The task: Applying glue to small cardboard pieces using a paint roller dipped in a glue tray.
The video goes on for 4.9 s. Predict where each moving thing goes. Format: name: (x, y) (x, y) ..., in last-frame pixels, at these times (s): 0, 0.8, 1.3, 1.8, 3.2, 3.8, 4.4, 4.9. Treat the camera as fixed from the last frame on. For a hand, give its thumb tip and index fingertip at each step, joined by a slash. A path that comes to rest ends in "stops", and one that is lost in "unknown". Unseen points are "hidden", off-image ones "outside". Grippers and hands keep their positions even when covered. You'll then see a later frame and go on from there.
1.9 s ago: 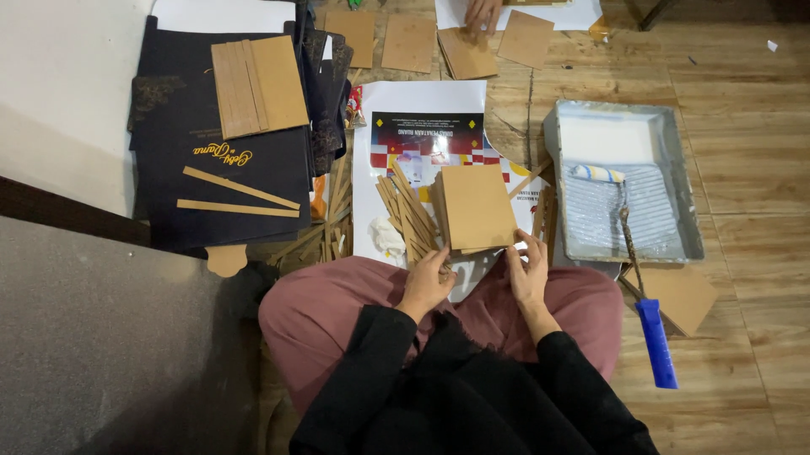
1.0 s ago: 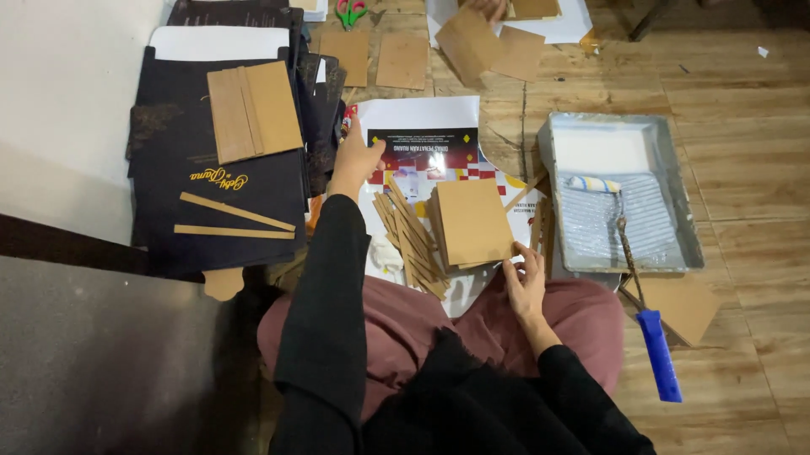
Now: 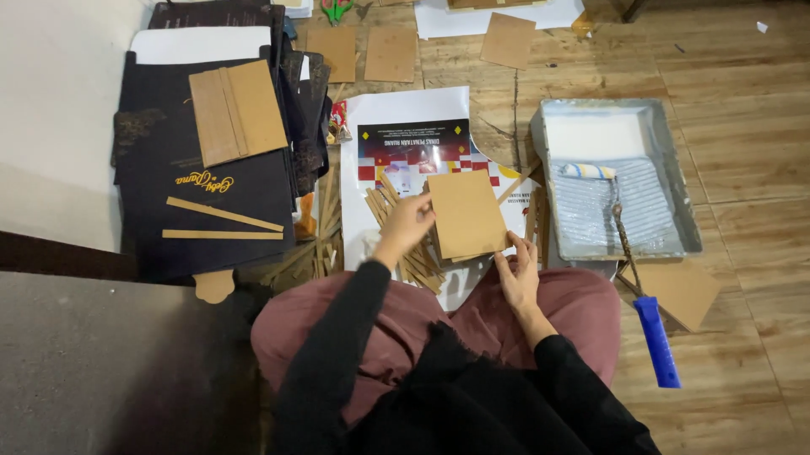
paint roller with blue handle: (628, 254) (628, 254) (628, 254) (628, 254) (624, 255) (639, 236) (624, 228) (668, 270)
left hand: (436, 216)/(433, 195) (443, 267)/(443, 248) (446, 270)/(443, 248) (443, 271)/(442, 248) (446, 267)/(433, 241) stops
right hand: (498, 255)/(511, 235) (499, 254)/(509, 235) (502, 253)/(511, 234) (502, 256)/(510, 236) (624, 278)/(652, 257) (649, 258)/(641, 235) (633, 244)/(622, 221) (685, 298)/(669, 265)

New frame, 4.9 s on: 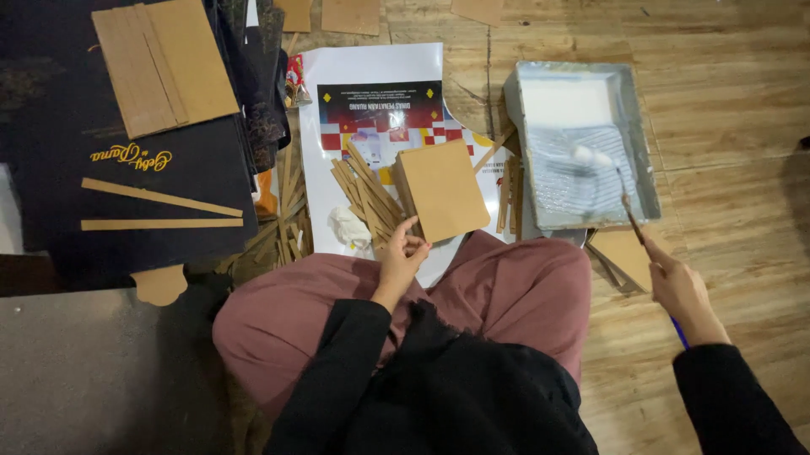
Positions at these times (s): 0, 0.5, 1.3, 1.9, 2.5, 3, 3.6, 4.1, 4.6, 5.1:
paint roller with blue handle: (642, 240) (634, 215) (542, 284) (495, 237) (491, 233) (531, 319) (544, 282) (527, 244) (552, 316) (493, 235)
left hand: (428, 244)/(418, 217) (425, 243)/(414, 216) (432, 242)/(415, 216) (430, 244)/(414, 219) (402, 237)/(379, 222) (384, 229)/(369, 219) (425, 240)/(401, 222) (431, 242)/(402, 225) (405, 232)/(388, 218) (380, 232)/(366, 218)
right hand: (658, 267)/(642, 235) (643, 233)/(632, 208) (573, 335)/(554, 286) (524, 284)/(501, 235) (511, 277)/(493, 231) (565, 379)/(538, 321) (572, 329)/(549, 280) (549, 286)/(529, 242) (585, 367)/(561, 316) (524, 274)/(496, 228)

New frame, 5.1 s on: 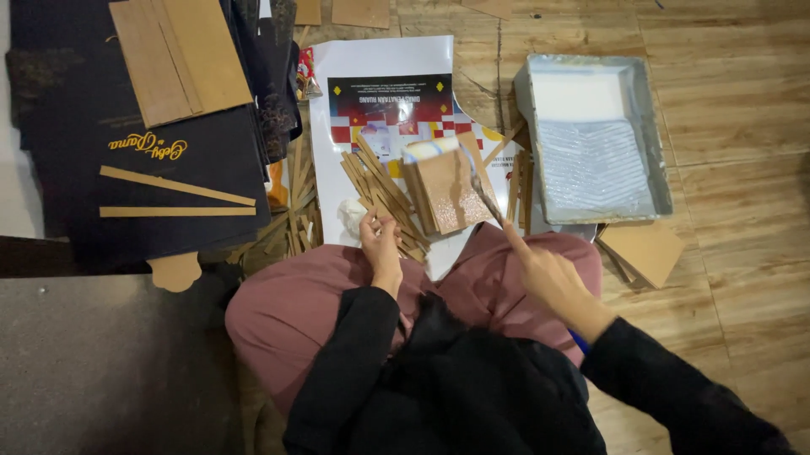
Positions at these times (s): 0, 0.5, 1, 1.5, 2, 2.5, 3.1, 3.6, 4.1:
paint roller with blue handle: (505, 226) (543, 309) (645, 234) (622, 226) stops
square brown cardboard piece: (456, 183) (456, 183) (456, 183) (456, 183) (455, 180) (458, 188) outside (423, 1) (423, 1)
left hand: (391, 222)/(377, 208) (390, 221)/(377, 209) (427, 233)/(427, 239) (441, 235)/(441, 235) (437, 234)/(439, 238) (438, 241)/(440, 245) (408, 216)/(420, 212) (408, 216)/(416, 210) (421, 229)/(424, 227)
right hand: (535, 266)/(507, 220) (562, 359)/(550, 310) (651, 268)/(675, 226) (589, 232)/(591, 211) (504, 217)/(500, 210) (507, 225)/(502, 221) (513, 48)/(508, 41) (519, 121)/(524, 110) (627, 221)/(636, 204)

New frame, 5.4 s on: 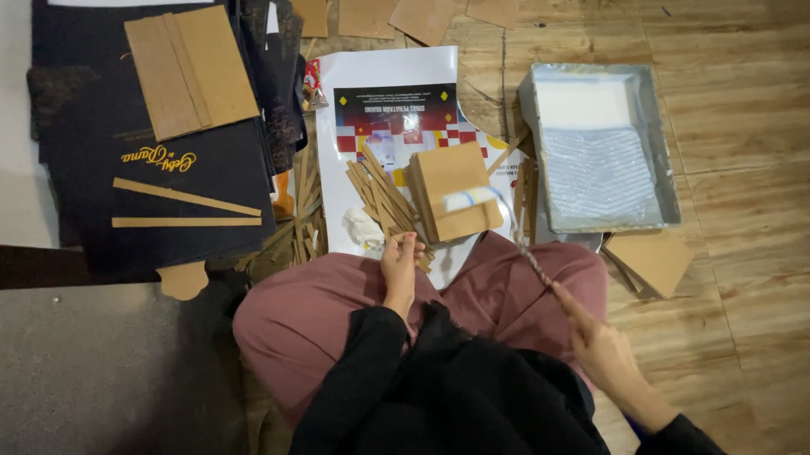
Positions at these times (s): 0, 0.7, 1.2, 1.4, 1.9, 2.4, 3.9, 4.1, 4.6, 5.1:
paint roller with blue handle: (548, 282) (524, 272) (501, 228) (505, 238) (561, 316) (529, 219) (502, 239) (497, 229) (586, 295) (629, 232)
left hand: (410, 236)/(415, 236) (399, 238)/(405, 234) (387, 238)/(395, 234) (388, 238)/(394, 233) (387, 239)/(394, 237) (385, 239)/(390, 235) (387, 239)/(390, 234) (385, 239)/(389, 233) (400, 233)/(405, 230) (429, 242)/(425, 226)
right hand: (574, 325)/(558, 283) (552, 327)/(534, 275) (523, 266)/(506, 226) (526, 284)/(508, 238) (597, 376)/(575, 325) (549, 252)/(533, 212) (523, 284)/(506, 242) (516, 267)/(501, 230) (614, 345)/(606, 307) (636, 247)/(638, 234)

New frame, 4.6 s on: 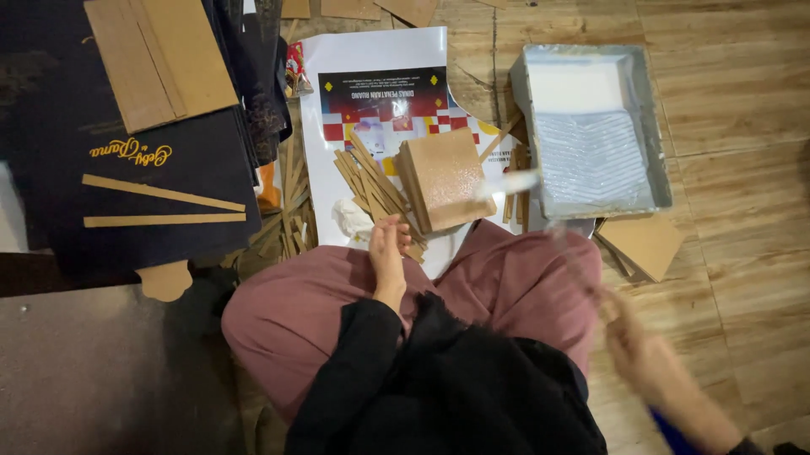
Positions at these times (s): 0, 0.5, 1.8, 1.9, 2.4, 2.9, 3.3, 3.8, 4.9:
paint roller with blue handle: (582, 281) (622, 216) stops
square brown cardboard piece: (451, 178) (451, 178) (453, 177) (452, 177) (451, 175) (449, 170) (492, 114) outside outside
left hand: (393, 222)/(398, 218) (422, 231)/(418, 214) (428, 235)/(424, 213) (429, 235)/(424, 212) (424, 231)/(422, 213) (416, 227)/(414, 209) (404, 221)/(398, 202) (402, 213)/(399, 199) (432, 230)/(427, 239)
right hand: (610, 330)/(602, 292) (630, 231)/(632, 217) (497, 222)/(489, 212) (496, 220)/(490, 211) (502, 215)/(498, 208) (496, 212)/(492, 204) (529, 175)/(526, 175) outside (613, 235)/(634, 228)

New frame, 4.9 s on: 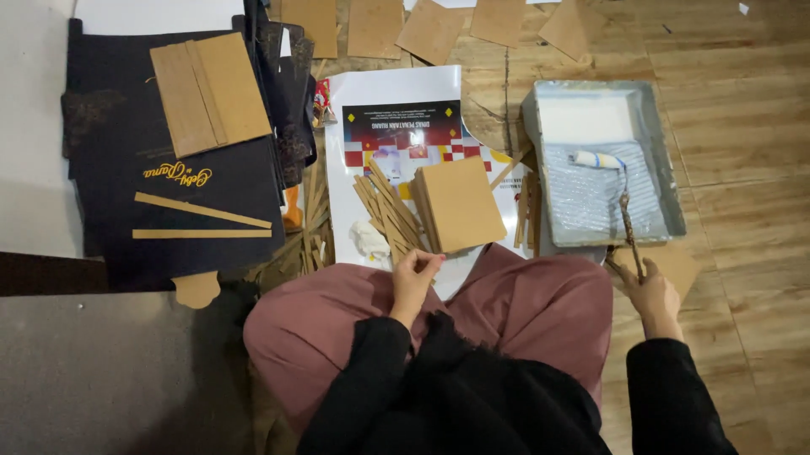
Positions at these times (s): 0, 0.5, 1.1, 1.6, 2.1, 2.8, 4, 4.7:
paint roller with blue handle: (633, 246) (636, 231) (536, 262) (640, 236) (624, 249) (576, 262) (531, 304) (509, 249)
left hand: (440, 256)/(436, 265) (422, 250)/(431, 267) (446, 257)/(441, 256) (447, 265)/(446, 266) (425, 254)/(435, 272) (439, 252)/(440, 265) (448, 257)/(443, 263) (448, 256)/(443, 257)
right hand: (623, 267)/(645, 260) (641, 264)/(631, 261) (546, 293)/(537, 276) (646, 267)/(649, 239) (634, 281)/(631, 256) (581, 291)/(582, 260) (545, 332)/(535, 290) (531, 284)/(514, 248)

